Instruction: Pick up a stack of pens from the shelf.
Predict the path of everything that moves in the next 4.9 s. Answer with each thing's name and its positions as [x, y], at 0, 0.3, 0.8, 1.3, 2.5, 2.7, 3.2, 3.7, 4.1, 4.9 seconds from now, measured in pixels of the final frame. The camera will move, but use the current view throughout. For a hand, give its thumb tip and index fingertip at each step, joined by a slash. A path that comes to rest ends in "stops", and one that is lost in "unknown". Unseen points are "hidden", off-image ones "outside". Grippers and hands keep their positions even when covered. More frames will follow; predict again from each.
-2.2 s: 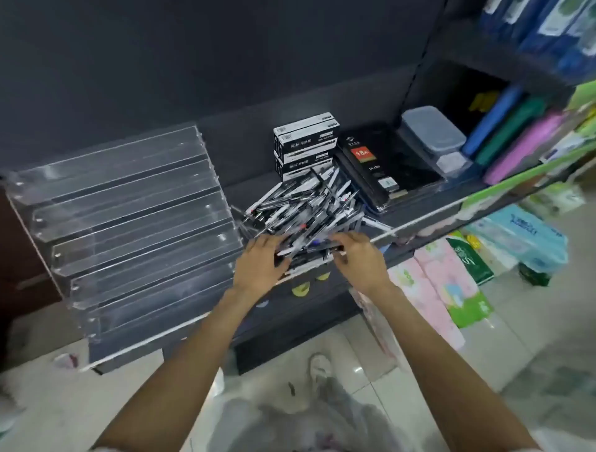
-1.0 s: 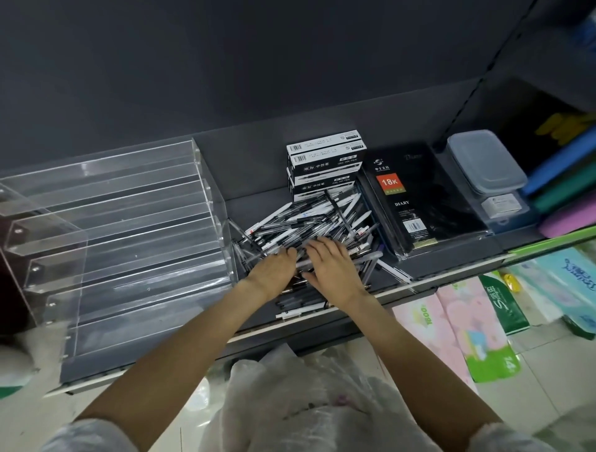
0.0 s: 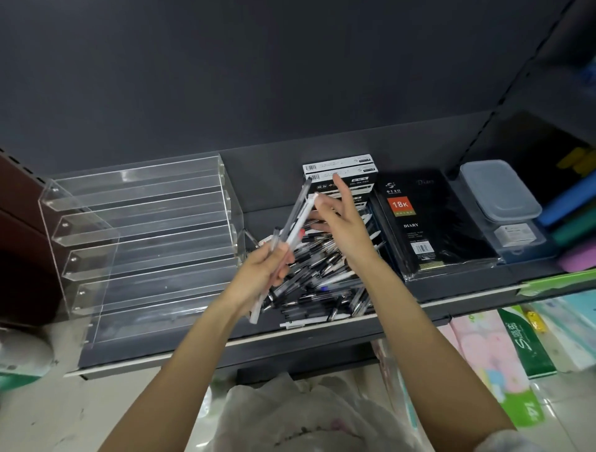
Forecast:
white pen: [298, 224] [310, 247] [300, 253] [264, 234] [250, 253] [258, 264] [265, 215] [268, 252] [275, 270] [291, 289]
frosted gray pen: [292, 216] [290, 246] [282, 250] [249, 244] [237, 260] [245, 265] [252, 274] [256, 260] [259, 261] [277, 269]
red gel pen: hidden hidden hidden hidden [259, 268] [266, 278] [266, 281] [266, 263] [273, 272] [285, 284]
clear pen with black grip: hidden hidden hidden hidden hidden hidden hidden [254, 272] [265, 283] [276, 297]
left hand: [287, 244]/[294, 258] [299, 262]/[304, 271] [292, 258]/[302, 266] [263, 249]/[277, 250] [256, 265]/[265, 257] [262, 277]/[269, 266] [266, 286]/[274, 274] [269, 259]/[275, 244] [278, 269]/[285, 261] [293, 289]/[300, 281]
right hand: [316, 198]/[333, 174] [307, 215]/[298, 210] [297, 212]/[296, 207] [270, 248]/[272, 244] [257, 232]/[259, 231] [232, 225]/[238, 229] [274, 179]/[274, 182] [288, 282]/[287, 272] [267, 248]/[266, 228] [278, 239]/[272, 233]

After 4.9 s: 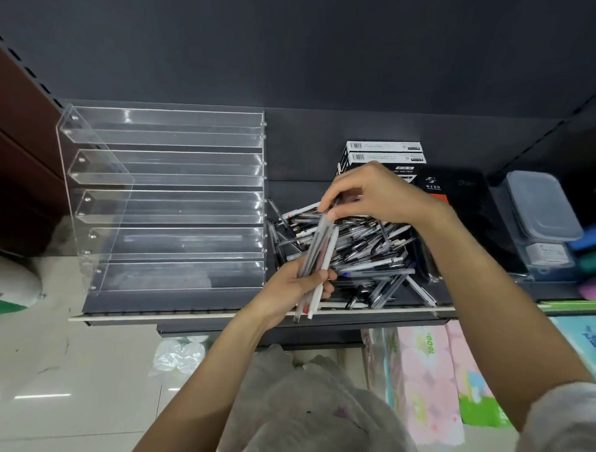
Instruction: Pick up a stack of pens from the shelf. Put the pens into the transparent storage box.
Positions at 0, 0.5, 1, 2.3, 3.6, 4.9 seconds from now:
white pen: [323, 272] [305, 239] [295, 243] [128, 228] [111, 137] [109, 132]
frosted gray pen: [315, 250] [331, 192] [288, 233] [114, 237] [86, 182] [125, 157]
red gel pen: [317, 266] [299, 238] [294, 245] [107, 240] [77, 187] [69, 189]
frosted gray pen: [312, 253] [313, 210] [290, 237] [102, 245] [71, 193] [59, 194]
clear pen with black grip: [305, 278] [296, 249] [288, 250] [100, 252] [69, 200] [61, 203]
left hand: [325, 273]/[333, 265] [306, 236]/[309, 218] [298, 237]/[305, 225] [120, 230]/[134, 236] [79, 176]/[95, 174] [75, 176]/[88, 178]
right hand: [325, 219]/[319, 211] [354, 228]/[365, 225] [322, 269]/[323, 269] [150, 246]/[151, 241] [128, 120]/[130, 128] [147, 163]/[139, 155]

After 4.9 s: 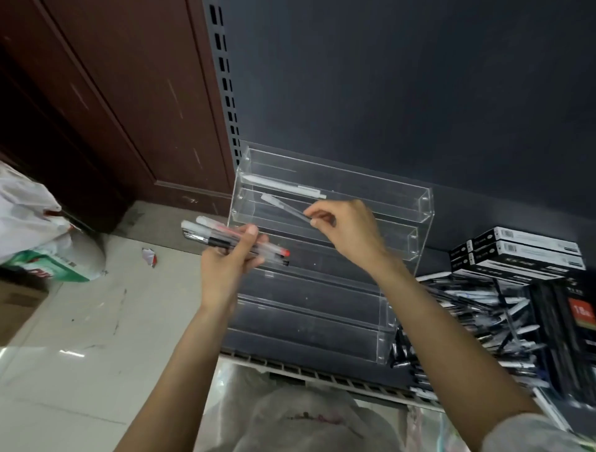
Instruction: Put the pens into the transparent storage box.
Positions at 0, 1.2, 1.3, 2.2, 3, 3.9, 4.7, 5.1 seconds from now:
frosted gray pen: [291, 210] [374, 204] stops
red gel pen: [242, 237] [298, 212] [300, 212] [375, 202] stops
frosted gray pen: [233, 240] [295, 224] [296, 224] [294, 246] [384, 182] [377, 193] stops
clear pen with black grip: [233, 249] [298, 234] [300, 234] [290, 251] [306, 247] [297, 247] [364, 228] [361, 244]
left hand: [253, 227]/[257, 226] [325, 217]/[329, 215] [327, 216]/[333, 216] [313, 241]/[310, 232] [328, 236]/[325, 230] [314, 233]/[315, 237] [310, 237]/[316, 223] [320, 238]/[330, 233]
right hand: [310, 220]/[304, 211] [323, 237]/[323, 217] [326, 238]/[326, 218] [395, 200]/[391, 203] [411, 196]/[406, 188] [403, 185]/[395, 186] [391, 234]/[374, 224] [398, 239]/[370, 236]

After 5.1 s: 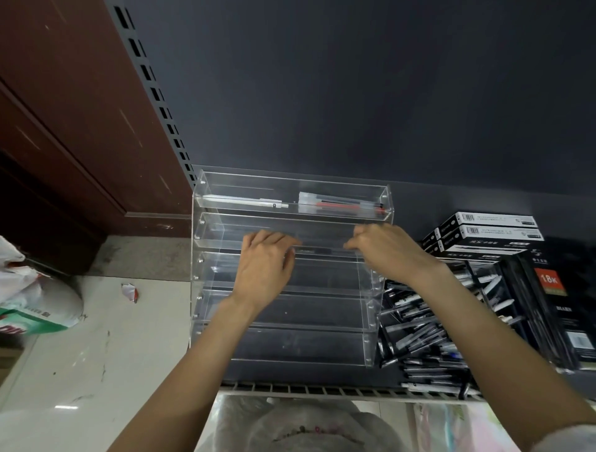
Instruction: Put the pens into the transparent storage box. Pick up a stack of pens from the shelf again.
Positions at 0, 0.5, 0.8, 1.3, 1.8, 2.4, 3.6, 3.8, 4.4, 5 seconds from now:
white pen: hidden hidden hidden hidden hidden hidden [461, 279] [468, 281] [463, 292] [436, 294]
white pen: hidden hidden hidden hidden hidden hidden [466, 303] [474, 301] [458, 309] [436, 318]
black capped gel pen: hidden hidden hidden hidden hidden hidden [470, 284] [478, 290] [470, 304] [448, 314]
black capped gel pen: hidden hidden hidden hidden hidden hidden [533, 296] [485, 307] [466, 310] [444, 319]
left hand: [289, 250]/[299, 243] [288, 249]/[293, 232] [316, 277]/[323, 277] [443, 366]/[443, 338] [433, 320]/[417, 289] [426, 305]/[419, 284] [471, 306]/[479, 302] [478, 308]/[479, 302] [468, 319]/[475, 319] [452, 311]/[460, 308]
right hand: [366, 240]/[339, 240] [365, 236]/[351, 227] [409, 288]/[396, 268] [491, 396]/[489, 371] [445, 305]/[440, 276] [447, 301]/[436, 284] [532, 308]/[519, 293] [498, 333]/[481, 305] [481, 280]/[476, 252] [422, 281]/[424, 268]

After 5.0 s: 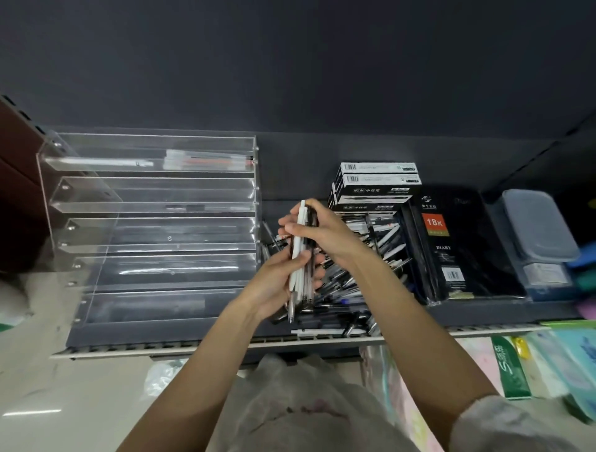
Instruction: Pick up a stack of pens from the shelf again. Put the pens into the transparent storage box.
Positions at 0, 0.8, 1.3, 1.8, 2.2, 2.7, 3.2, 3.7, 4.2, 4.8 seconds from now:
white pen: [299, 238] [314, 191] [295, 225] [273, 242] [281, 260] [269, 272] [150, 184] [108, 153] [109, 161] [112, 159]
white pen: [299, 261] [279, 249] [262, 239] [256, 251] [259, 272] [250, 287] [76, 255] [42, 248] [56, 231] [49, 206]
clear pen with black grip: hidden [273, 269] [266, 260] [262, 270] [271, 291] [266, 305] [82, 281] [35, 266] [47, 247] [43, 224]
black capped gel pen: [310, 256] [291, 256] [276, 240] [267, 250] [276, 269] [264, 282] [96, 253] [51, 243] [62, 225] [55, 200]
black capped gel pen: [306, 261] [286, 261] [272, 245] [263, 255] [271, 274] [261, 289] [90, 260] [47, 249] [58, 232] [52, 207]
left hand: [311, 252]/[319, 249] [288, 254]/[297, 242] [278, 241]/[283, 226] [273, 250]/[280, 239] [272, 267]/[282, 249] [270, 280]/[272, 263] [98, 250]/[99, 237] [51, 238]/[52, 222] [65, 221]/[63, 205] [55, 193]/[59, 174]
right hand: [286, 227]/[291, 215] [329, 170]/[330, 175] [304, 252]/[307, 251] [286, 266]/[289, 263] [300, 283]/[301, 278] [290, 296]/[296, 292] [168, 210]/[166, 205] [120, 143]/[122, 149] [120, 147]/[114, 155] [61, 215]/[62, 199]

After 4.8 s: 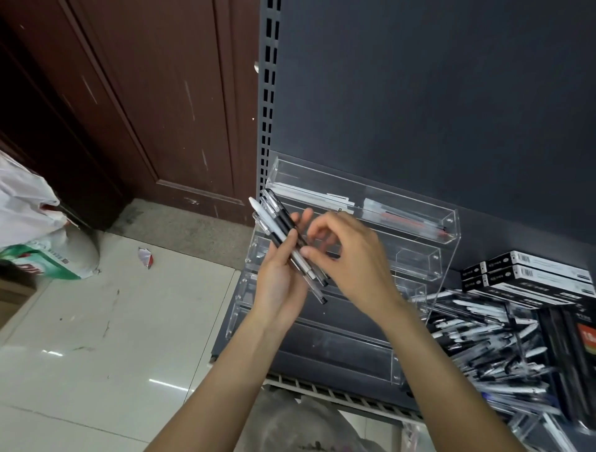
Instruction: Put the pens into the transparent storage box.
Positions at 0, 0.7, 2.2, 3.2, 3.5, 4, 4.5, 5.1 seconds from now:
white pen: [279, 235] [284, 246] [313, 185] [321, 187] stops
clear pen with black grip: [290, 259] [269, 243] [285, 252] [381, 252] [385, 255] [406, 263] stops
black capped gel pen: [296, 235] [273, 227] [288, 234] [315, 268] [312, 265] [353, 263] [388, 240] [383, 252]
black capped gel pen: [292, 240] [269, 233] [284, 241] [313, 277] [310, 274] [350, 276] [328, 268] [327, 271]
left hand: [299, 229]/[306, 212] [275, 219]/[275, 205] [285, 229]/[292, 214] [313, 250]/[326, 245] [308, 246]/[324, 242] [349, 247]/[368, 237] [329, 244]/[337, 225] [325, 255]/[332, 247]
right hand: [302, 252]/[310, 239] [320, 266]/[327, 266] [348, 185]/[340, 180] [397, 248]/[389, 246] [408, 251]/[392, 248] [362, 280]/[362, 267] [411, 250]/[406, 244] [406, 250]/[396, 244]

